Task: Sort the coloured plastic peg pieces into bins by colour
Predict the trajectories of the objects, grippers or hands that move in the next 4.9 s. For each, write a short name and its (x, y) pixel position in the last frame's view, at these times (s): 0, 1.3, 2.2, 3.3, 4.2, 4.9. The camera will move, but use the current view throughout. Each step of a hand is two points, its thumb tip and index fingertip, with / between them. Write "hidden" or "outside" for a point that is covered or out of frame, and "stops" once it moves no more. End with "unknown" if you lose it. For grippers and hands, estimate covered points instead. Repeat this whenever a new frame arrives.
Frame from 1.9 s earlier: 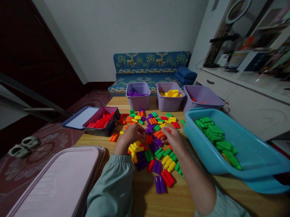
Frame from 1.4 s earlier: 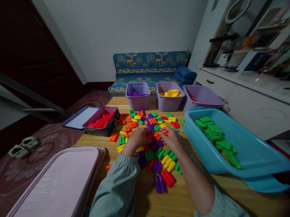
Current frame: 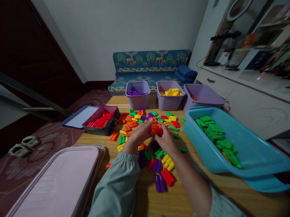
bunch of orange peg pieces: (156, 130) (161, 128) (163, 129) (159, 130) (157, 131) (160, 126)
left hand: (155, 119)/(159, 120) (152, 126)/(153, 127) (153, 125)/(153, 124) (157, 128)/(156, 124) (150, 125)/(150, 124) (155, 124)/(154, 120)
right hand: (152, 132)/(156, 120) (155, 129)/(159, 127) (158, 132)/(157, 123) (154, 131)/(155, 127) (157, 127)/(159, 129) (161, 125)/(162, 124)

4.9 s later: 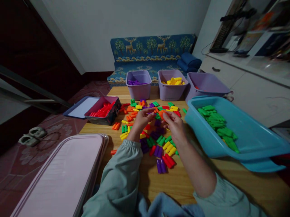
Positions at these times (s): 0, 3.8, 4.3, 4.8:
left hand: (157, 113)/(156, 110) (153, 119)/(153, 123) (153, 118)/(152, 122) (151, 118)/(151, 114)

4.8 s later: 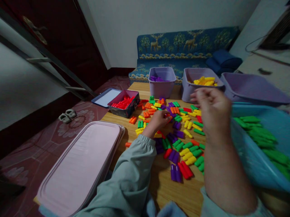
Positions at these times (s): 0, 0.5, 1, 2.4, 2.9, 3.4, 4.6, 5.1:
bunch of orange peg pieces: hidden hidden hidden (165, 111) (166, 113) (168, 112) (168, 117) (167, 116)
left hand: (171, 118)/(170, 114) (167, 117)/(169, 114) (168, 117)/(169, 114) (150, 115)/(146, 112) (159, 122)/(163, 115) (164, 112)/(162, 110) (171, 103)/(177, 112) (170, 108)/(172, 112)
right hand: (192, 95)/(191, 93) (176, 121)/(171, 109) (173, 119)/(171, 108) (166, 111)/(166, 116) (168, 110)/(168, 115) (173, 108)/(172, 112) (167, 113)/(170, 111) (168, 115)/(168, 109)

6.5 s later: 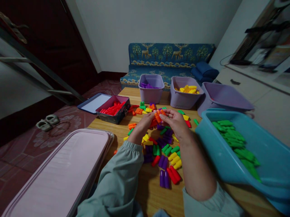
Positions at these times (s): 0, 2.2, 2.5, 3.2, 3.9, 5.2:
bunch of orange peg pieces: (157, 118) (159, 117) (158, 118) (161, 119) (166, 121) hidden
left hand: (158, 110)/(159, 119) (165, 114)/(163, 108) (163, 111)/(161, 106) (158, 109)/(159, 108) (152, 109)/(158, 109) (152, 111)/(158, 110)
right hand: (159, 114)/(161, 112) (160, 117)/(159, 117) (156, 115)/(157, 113) (161, 115)/(161, 115) (169, 115)/(166, 116) unknown

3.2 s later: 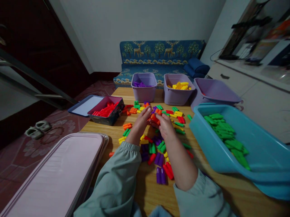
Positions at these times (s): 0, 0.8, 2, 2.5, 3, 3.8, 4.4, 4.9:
bunch of orange peg pieces: (155, 118) (160, 119) hidden (211, 94) stops
bunch of yellow peg pieces: hidden hidden hidden hidden hidden hidden (166, 123) (146, 119)
left hand: (151, 108)/(152, 106) (145, 108)/(151, 107) (146, 109)/(152, 109) (146, 110)/(151, 108) (147, 110)/(152, 109) (147, 117)/(148, 109) (143, 122)/(146, 119) (149, 110)/(151, 114)
right hand: (155, 113)/(155, 113) (163, 113)/(160, 114) unknown

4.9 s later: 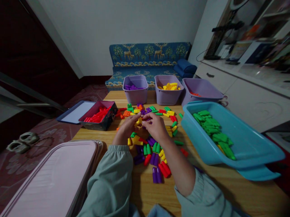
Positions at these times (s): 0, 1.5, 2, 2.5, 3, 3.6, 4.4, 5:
bunch of yellow peg pieces: (139, 121) hidden (145, 123) (139, 123) hidden hidden (146, 121) (145, 119)
left hand: (141, 112)/(143, 116) (152, 133)/(151, 132) (141, 109)/(153, 120) (143, 113)/(144, 114) (136, 113)/(136, 112) (138, 121)/(139, 118) (150, 117)/(150, 123) (132, 109)/(144, 107)
right hand: (143, 121)/(142, 119) (160, 110)/(158, 114) (147, 113)/(146, 115) (152, 110)/(148, 115) (154, 120)/(153, 120) (153, 121)/(153, 121) (146, 118)/(146, 120) (148, 119)/(148, 117)

